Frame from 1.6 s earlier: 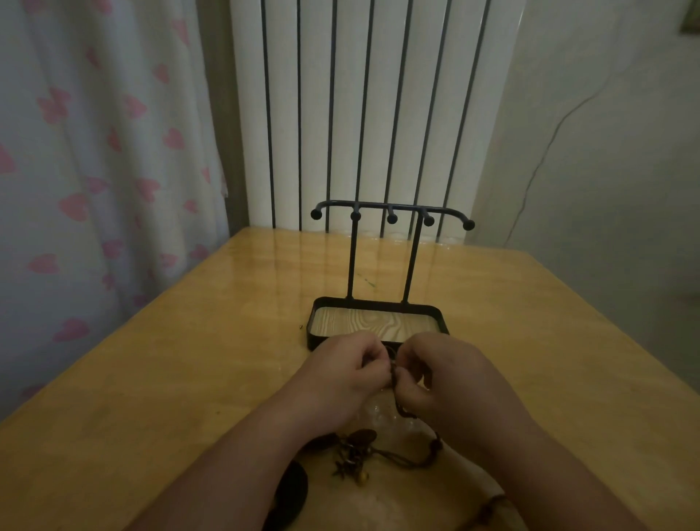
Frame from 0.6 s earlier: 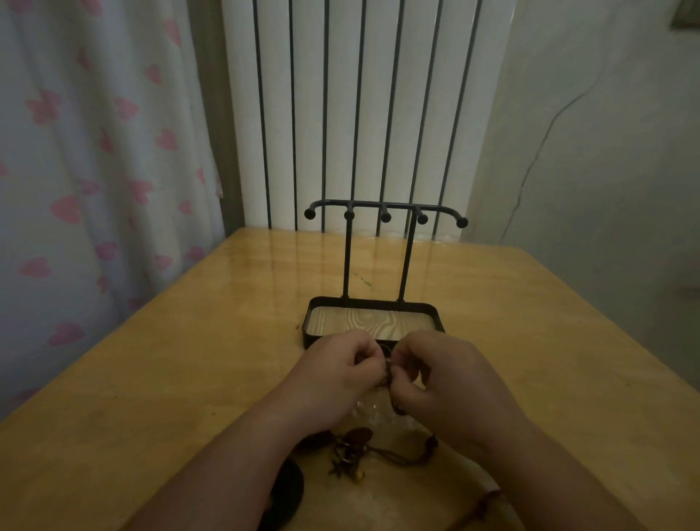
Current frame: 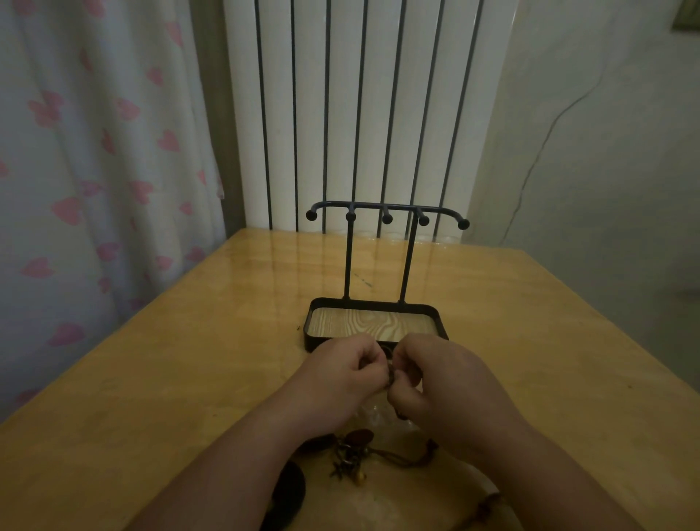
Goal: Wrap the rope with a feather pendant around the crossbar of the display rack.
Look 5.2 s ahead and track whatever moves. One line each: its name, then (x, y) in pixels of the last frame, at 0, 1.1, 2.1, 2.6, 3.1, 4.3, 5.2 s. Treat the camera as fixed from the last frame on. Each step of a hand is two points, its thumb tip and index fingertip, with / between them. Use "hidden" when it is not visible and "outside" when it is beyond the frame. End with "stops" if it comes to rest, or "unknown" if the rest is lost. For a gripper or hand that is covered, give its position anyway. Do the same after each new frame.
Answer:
brown cord necklace with feather pendant: (401, 416) (398, 410) (396, 392) (401, 390) (395, 397) (404, 389) (387, 393)
left hand: (392, 361)/(396, 374) (389, 356)/(392, 369) (384, 345)/(389, 361) (382, 340)/(388, 357) (379, 340)/(380, 357) (384, 343)/(385, 363) (362, 330)/(372, 338)
right hand: (387, 364)/(388, 364) (386, 363)/(390, 362) (395, 353)/(389, 356) (397, 337)/(391, 348) (392, 343)/(385, 347) (410, 334)/(404, 331) (407, 328)/(400, 347)

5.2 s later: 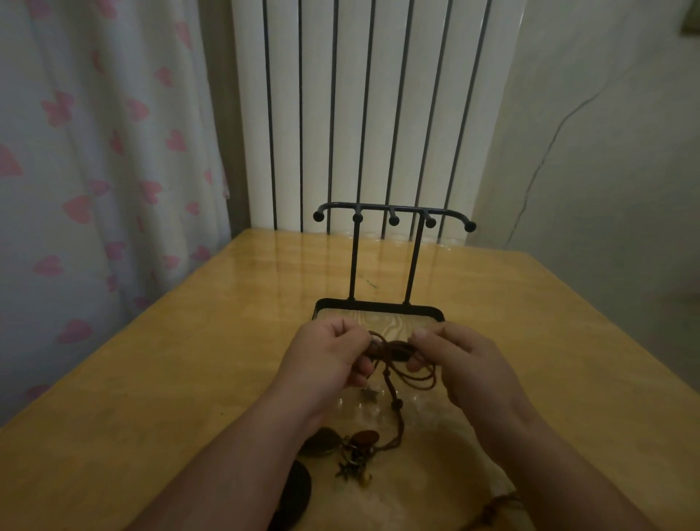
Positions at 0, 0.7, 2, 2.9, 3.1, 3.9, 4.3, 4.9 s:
left hand: (368, 332)/(379, 340) (372, 338)/(378, 327) (374, 330)/(384, 322) (375, 326)/(385, 320) (357, 318)/(365, 314) (353, 318)/(360, 308) (378, 344)/(393, 343) (397, 348)/(399, 349)
right hand: (414, 330)/(407, 348) (408, 345)/(397, 354) (471, 314)/(450, 312) (391, 358)/(391, 359) (388, 364)/(394, 363) (400, 372)/(392, 365) (400, 358)/(397, 355) (406, 350)/(394, 356)

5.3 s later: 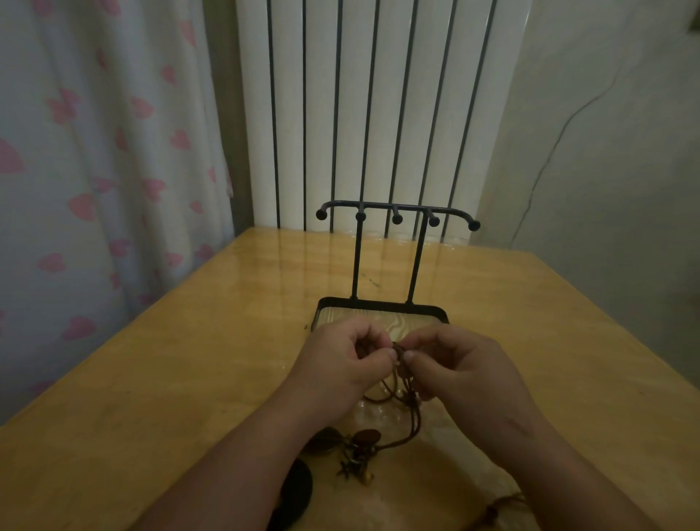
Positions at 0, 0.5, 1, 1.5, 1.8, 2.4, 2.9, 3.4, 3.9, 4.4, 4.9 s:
left hand: (394, 350)/(395, 356) (396, 355)/(397, 361) (398, 356)/(400, 362) (392, 348)/(394, 360) (395, 360)/(395, 369) (399, 358)/(402, 370) (395, 349)/(406, 365) (391, 355)/(394, 365) (394, 356)/(397, 366) stops
right hand: (405, 351)/(396, 348) (402, 357)/(396, 358) (402, 356)/(394, 364) (399, 355)/(395, 356) (396, 359)/(395, 362) (401, 366)/(404, 374) (403, 353)/(400, 367) (398, 360)/(389, 359) (396, 362)/(393, 364) (397, 367)/(404, 373) (402, 364)/(406, 370)

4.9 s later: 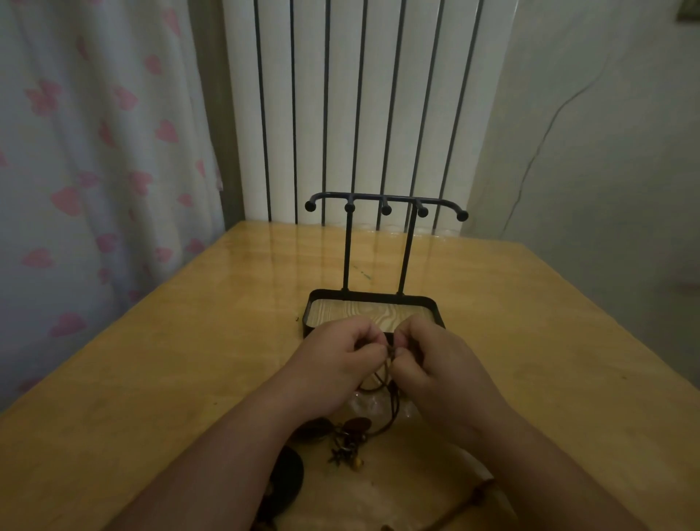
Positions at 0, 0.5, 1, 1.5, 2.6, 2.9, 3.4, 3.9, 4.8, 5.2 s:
brown cord necklace with feather pendant: (393, 390) (386, 389) (385, 393) (387, 384) (389, 381) (383, 384) (388, 384) (382, 384) (387, 386) (368, 369)
left hand: (388, 342)/(392, 356) (382, 344)/(385, 355) (389, 349)/(392, 359) (383, 342)/(385, 354) (378, 337)/(382, 351) (377, 338)/(380, 354) (370, 323)/(380, 339) (375, 324)/(385, 332) (375, 336)/(382, 352) (360, 316)/(371, 321)
right hand: (391, 353)/(395, 359) (386, 349)/(379, 351) (384, 354)/(391, 360) (393, 348)/(389, 351) (395, 343)/(388, 343) (385, 348)/(378, 348) (407, 328)/(404, 335) (399, 329)/(398, 339) (413, 334)/(405, 326) (396, 330)/(388, 335)

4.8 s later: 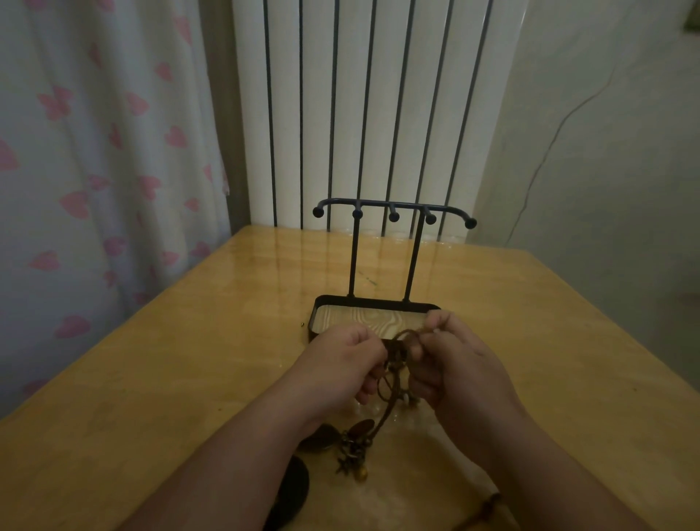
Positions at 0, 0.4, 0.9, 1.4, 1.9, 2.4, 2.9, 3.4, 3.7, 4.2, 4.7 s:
brown cord necklace with feather pendant: (394, 394) (375, 377) (383, 386) (381, 378) (389, 381) (374, 373) (379, 376) (371, 371) (377, 373) (386, 385) (384, 382)
left hand: (382, 343)/(389, 359) (366, 323)/(378, 329) (375, 333)/(382, 339) (374, 320)/(386, 329) (367, 327)/(380, 319) (336, 322)/(359, 314) (370, 341)/(385, 329) (379, 338)/(385, 350) (369, 331)/(382, 335) (381, 336)/(396, 347) (357, 321)/(373, 313)
right hand: (420, 342)/(412, 334) (403, 338)/(395, 343) (396, 354)/(390, 341) (414, 342)/(407, 349) (411, 339)/(393, 327) (411, 331)/(408, 337) (419, 328)/(401, 347) (457, 303)/(436, 312) (464, 312)/(453, 334) (402, 355)/(407, 303) (472, 302)/(448, 307)

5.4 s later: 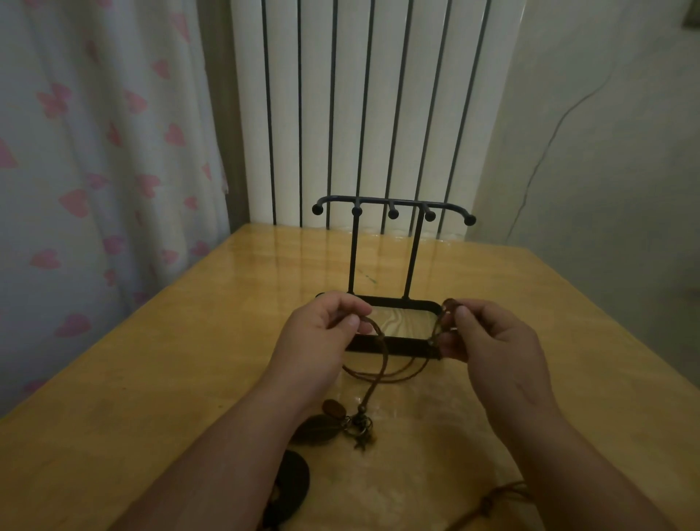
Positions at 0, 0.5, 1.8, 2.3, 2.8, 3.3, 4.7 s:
brown cord necklace with feather pendant: (381, 376) (385, 379) (382, 383) (392, 393) (395, 404) (397, 394) (394, 397)
left hand: (354, 316)/(376, 305) (368, 315)/(388, 312) (361, 305)/(371, 299) (359, 323)/(373, 315) (393, 342)/(407, 336) (391, 341)/(398, 358) (399, 355)/(408, 357)
right hand: (463, 307)/(441, 302) (391, 348)/(386, 324) (389, 364)/(375, 373) (403, 358)/(384, 369) (404, 359)/(384, 374) (407, 353)/(395, 340) (405, 365)/(400, 367)

